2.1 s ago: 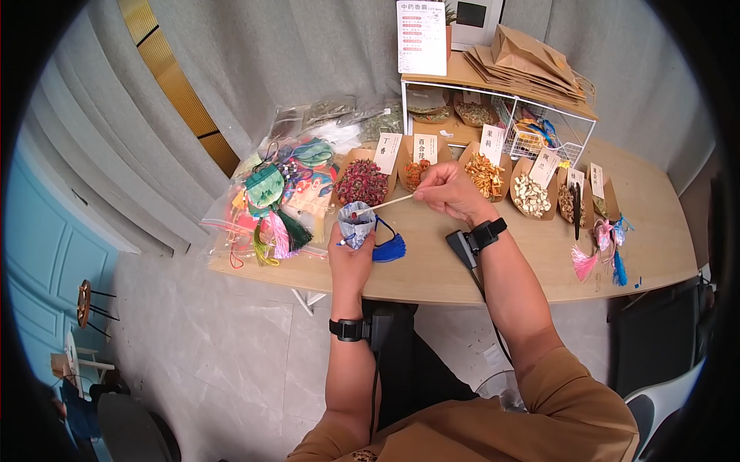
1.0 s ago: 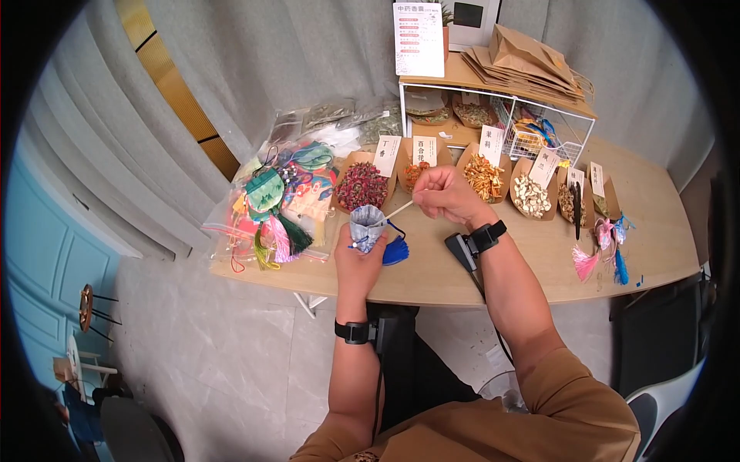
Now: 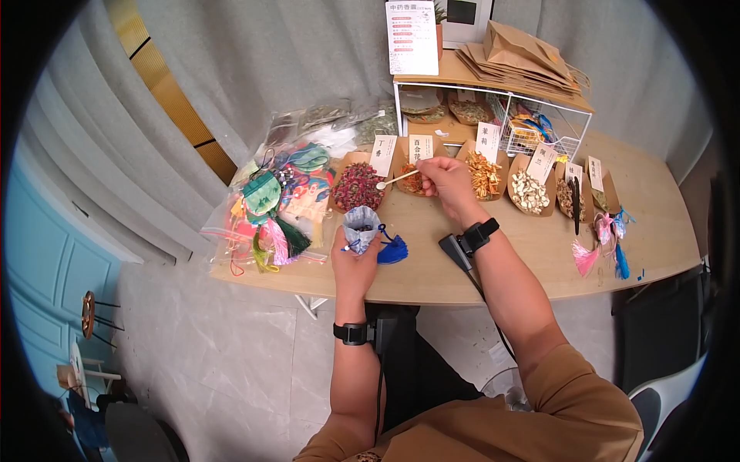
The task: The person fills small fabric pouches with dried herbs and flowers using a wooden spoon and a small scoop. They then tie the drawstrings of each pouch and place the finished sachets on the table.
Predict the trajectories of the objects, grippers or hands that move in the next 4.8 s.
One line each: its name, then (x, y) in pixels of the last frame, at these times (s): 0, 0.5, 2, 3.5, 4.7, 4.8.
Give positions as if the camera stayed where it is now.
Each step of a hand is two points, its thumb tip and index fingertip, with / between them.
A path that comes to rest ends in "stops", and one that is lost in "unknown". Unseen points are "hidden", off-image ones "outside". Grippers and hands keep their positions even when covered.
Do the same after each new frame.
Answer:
small long-handled wooden spoon: (400, 178) (395, 182) (388, 182) (386, 179) (380, 192) (381, 188)
right hand: (419, 163)/(419, 169) (411, 168)/(408, 173) (407, 181)/(403, 184) (409, 179)/(405, 181) (412, 184)/(404, 183) (416, 181)/(407, 180)

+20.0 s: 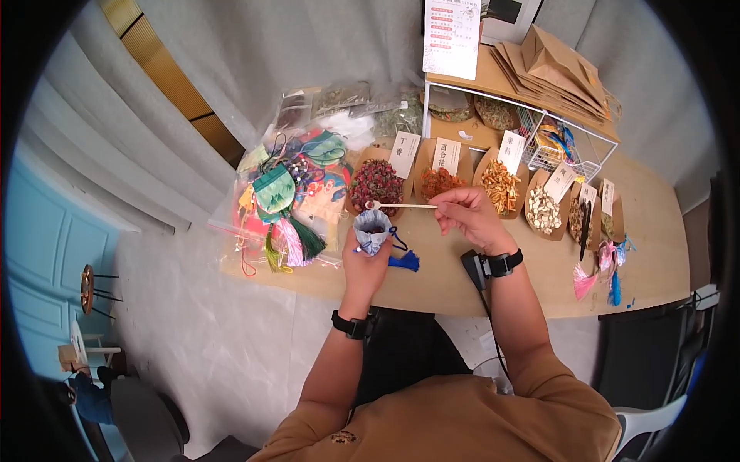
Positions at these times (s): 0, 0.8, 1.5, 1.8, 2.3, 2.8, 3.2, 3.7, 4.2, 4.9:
small long-handled wooden spoon: (404, 206) (419, 194) (405, 200) (407, 198) (407, 193) stops
right hand: (442, 207)/(432, 203) (441, 193)/(436, 190) (424, 201)/(420, 205) (427, 197)/(422, 203) (430, 194)/(424, 199) (433, 191)/(428, 193) (429, 193)/(425, 193) (418, 167)/(419, 177) (420, 172)/(421, 185) (427, 172)/(420, 185)

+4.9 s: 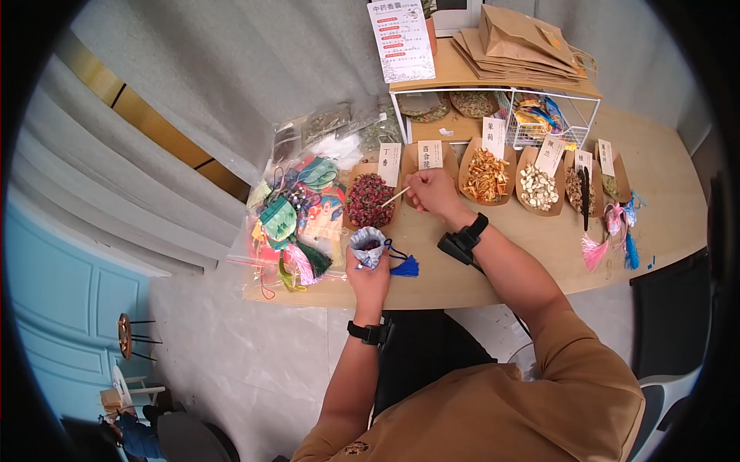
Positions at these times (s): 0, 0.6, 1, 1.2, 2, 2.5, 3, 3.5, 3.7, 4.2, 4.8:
small long-handled wooden spoon: (395, 196) (392, 190) (384, 198) (380, 212) (398, 190) (396, 197) (395, 196) (394, 194) (390, 190) (380, 213) (400, 195)
right hand: (409, 177)/(407, 190) (414, 173)/(408, 181) (405, 174)/(401, 184) (399, 187)/(393, 196) (410, 175)/(410, 179) (409, 184)/(412, 196) (409, 184)/(411, 195) (411, 179)/(415, 192) (409, 175)/(414, 188) (400, 194)/(399, 201) (411, 180)/(412, 184)

